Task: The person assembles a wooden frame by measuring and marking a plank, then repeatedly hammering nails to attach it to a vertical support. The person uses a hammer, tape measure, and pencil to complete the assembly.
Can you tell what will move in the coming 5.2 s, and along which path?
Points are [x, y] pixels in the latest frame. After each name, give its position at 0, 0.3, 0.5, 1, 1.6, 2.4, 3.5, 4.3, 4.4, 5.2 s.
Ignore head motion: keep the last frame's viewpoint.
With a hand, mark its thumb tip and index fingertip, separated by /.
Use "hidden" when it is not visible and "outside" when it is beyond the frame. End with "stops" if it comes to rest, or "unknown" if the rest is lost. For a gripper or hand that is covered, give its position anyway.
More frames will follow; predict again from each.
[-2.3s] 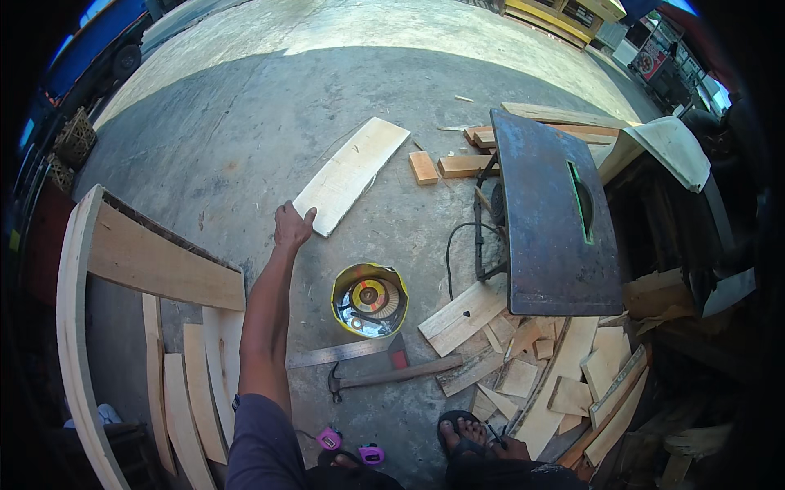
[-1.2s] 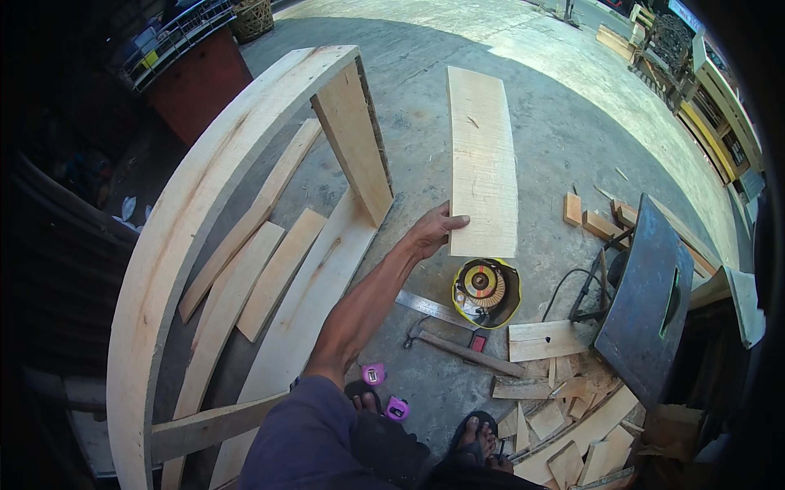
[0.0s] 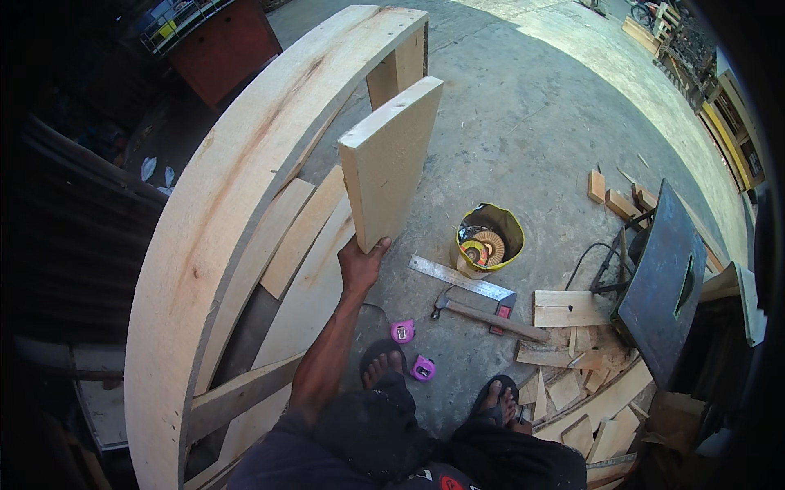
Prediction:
short wide wooden plank: [392, 162] [356, 191] [361, 200] [343, 208] [338, 222] [336, 213] [342, 221] [340, 217] [341, 213] [345, 205]
steel nail: hidden hidden hidden hidden hidden hidden hidden [470, 217] [468, 199] [324, 123]
left hand: [388, 238]/[376, 228] [360, 257]/[347, 254] [365, 262]/[350, 259] [357, 261]/[349, 256] [348, 255]/[339, 250] [340, 247]/[294, 223] [288, 246]/[244, 239] [297, 237]/[257, 226] [298, 235]/[260, 224] [315, 236]/[278, 218]
right hand: [510, 421]/[509, 423] [513, 422]/[513, 426] [505, 408]/[508, 410] [516, 346]/[524, 329] [415, 233]/[417, 203] [355, 164]/[339, 152] [473, 239]/[475, 239] [478, 236]/[483, 230] [476, 223]/[483, 219] [333, 117]/[337, 117]

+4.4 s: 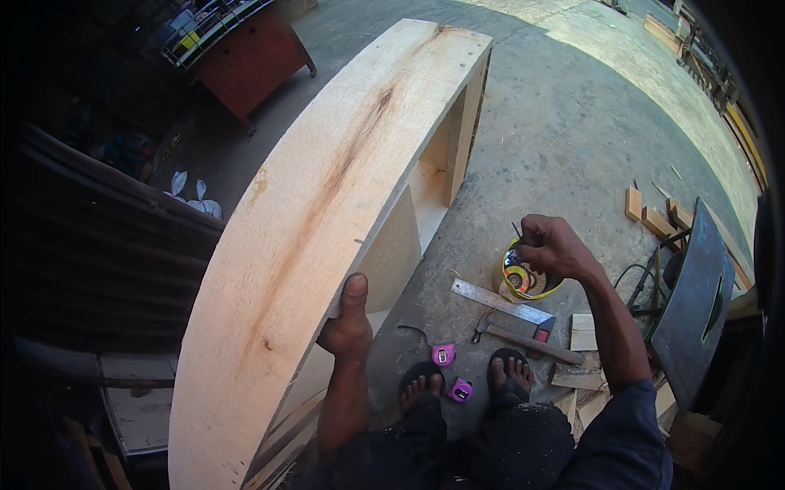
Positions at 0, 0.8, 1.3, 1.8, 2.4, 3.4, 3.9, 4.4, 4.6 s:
short wide wooden plank: [392, 251] [397, 245] [389, 254] [390, 246] [397, 234] [396, 227] stops
claw hammer with wooden handle: [521, 341] [521, 341] [521, 341] [515, 340] [523, 323] [550, 59] [488, 68] [495, 66] [460, 172]
steel nail: [516, 230] [388, 174] [373, 155] [370, 167] stops
left hand: [350, 277]/[306, 260] [368, 278]/[325, 255] [357, 262]/[310, 245] [361, 267]/[315, 247] [376, 268]/[333, 243] [383, 264]/[327, 237] [376, 262]/[331, 237] stops
right hand: [522, 254]/[529, 249] [389, 161]/[392, 158] [365, 171]/[379, 159] [500, 332]/[508, 322] [544, 352]/[550, 318] [603, 216]/[610, 103] [588, 219]/[601, 101] [588, 209]/[592, 89] [546, 262]/[531, 172]

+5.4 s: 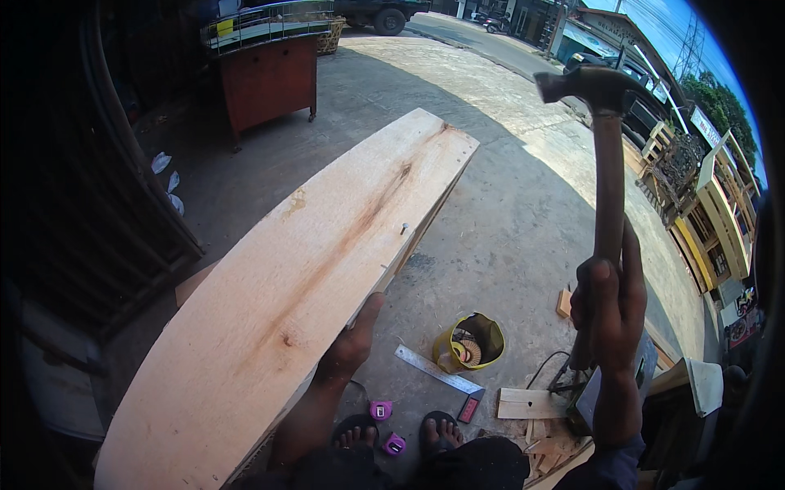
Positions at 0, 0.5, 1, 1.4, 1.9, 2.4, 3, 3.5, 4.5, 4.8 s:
short wide wooden plank: hidden hidden hidden hidden [365, 281] [340, 275] [337, 282] [335, 279] [350, 289] [350, 289]
claw hammer with wooden handle: [608, 184] [470, 248] [586, 198] [464, 251] [426, 296] [391, 281] [389, 289] [397, 340] [436, 386] [436, 386]
left hand: [378, 304]/[348, 275] [382, 298]/[356, 272] [384, 294]/[360, 272] [382, 293]/[350, 267] [355, 290]/[318, 268] [328, 275]/[282, 254] [325, 273]/[283, 255] [306, 260]/[273, 245] [345, 381]/[337, 360] [394, 381]/[397, 373]
right hand: [593, 253]/[596, 210] [512, 305]/[510, 251] [550, 261]/[568, 217] [489, 313]/[499, 268] [397, 324]/[406, 318] [350, 313]/[361, 306] [360, 322]/[372, 317] [377, 367]/[382, 366] [450, 334]/[452, 337] [460, 333]/[461, 330]

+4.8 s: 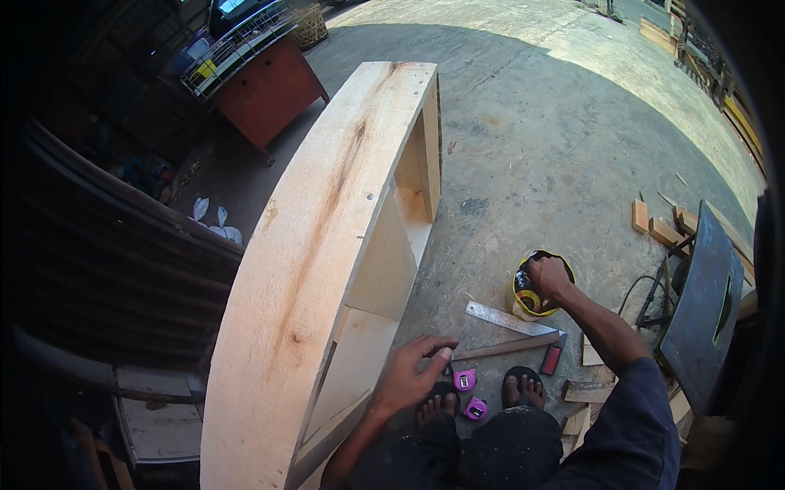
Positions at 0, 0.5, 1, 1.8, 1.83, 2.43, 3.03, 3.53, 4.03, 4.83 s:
claw hammer with wooden handle: [493, 349] [493, 349] [492, 350] [494, 342] [494, 338] [429, 165] [394, 179] [370, 150] [375, 107] outside
steel nail: hidden [547, 283] [479, 299] [324, 207] [324, 208] [312, 205] [313, 221] [324, 212] [341, 218] [341, 218]
left hand: [446, 351]/[451, 341] [529, 302]/[523, 282] [479, 300]/[480, 301] [337, 206]/[328, 207] [338, 207]/[329, 208] [325, 204]/[315, 205] [332, 207]/[320, 207] [337, 206]/[327, 209] [307, 266]/[304, 264] [306, 264]/[304, 262]
right hand: [532, 274]/[533, 271] [558, 274]/[551, 275] [500, 343]/[499, 328] [509, 361]/[514, 348] [510, 355]/[514, 342] [474, 226]/[462, 163] [446, 212]/[421, 159] [437, 198]/[405, 133] [477, 181]/[450, 97] [495, 128]/[492, 41]

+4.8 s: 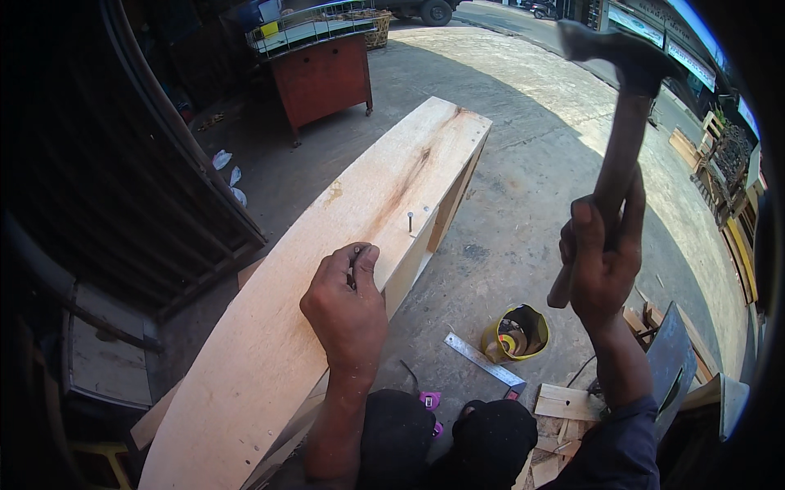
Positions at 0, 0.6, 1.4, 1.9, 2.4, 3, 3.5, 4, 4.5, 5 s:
claw hammer with wooden handle: [619, 153] [644, 187] [578, 170] [478, 249] [476, 238] [490, 206] [485, 212] [654, 169] [464, 247] [466, 253]
steel nail: [357, 252] [365, 251] [371, 252] [380, 245] stops
left hand: [367, 253]/[361, 251] [371, 252]/[364, 250] [379, 251]/[370, 251] [381, 242]/[369, 238] [387, 243]/[375, 240] [385, 252]/[357, 221] [336, 267]/[306, 219] [337, 261]/[308, 217] [344, 259]/[316, 214] [351, 256]/[322, 209]
right hand: [564, 210]/[580, 152] [562, 213]/[578, 153] [549, 228]/[566, 185] [497, 285]/[496, 246] [497, 290]/[498, 236] [518, 266]/[527, 197] [501, 266]/[504, 204] [605, 244]/[617, 167] [493, 284]/[495, 237] [491, 295]/[492, 258]

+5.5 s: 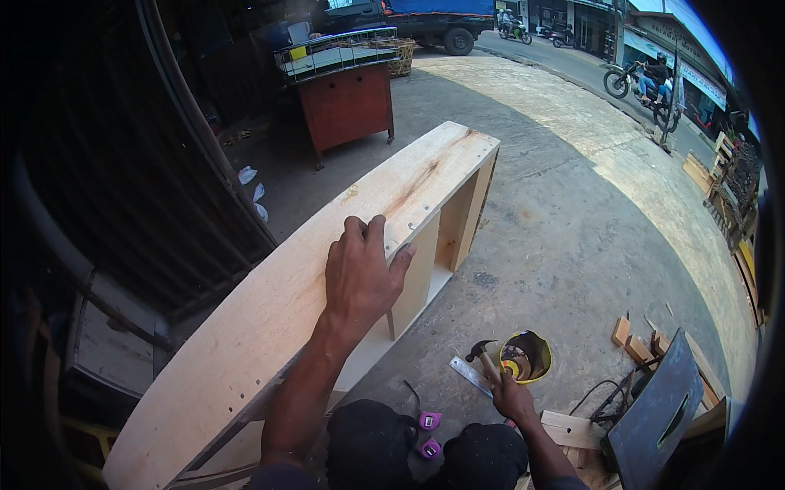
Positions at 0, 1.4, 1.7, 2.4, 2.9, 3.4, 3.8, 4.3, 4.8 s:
short wide wooden plank: [415, 279] hidden [613, 203] [408, 347] stops
long wooden frame: [331, 288] hidden [418, 227] [345, 266] [366, 268] [427, 287] stops
claw hammer with wooden handle: [493, 371] [489, 410] [489, 410] [489, 410] [489, 410] [489, 410] [488, 405] [528, 363] [505, 308]
steel nail: hidden hidden hidden hidden [377, 382] [365, 355] [349, 315] [427, 286] [414, 301]

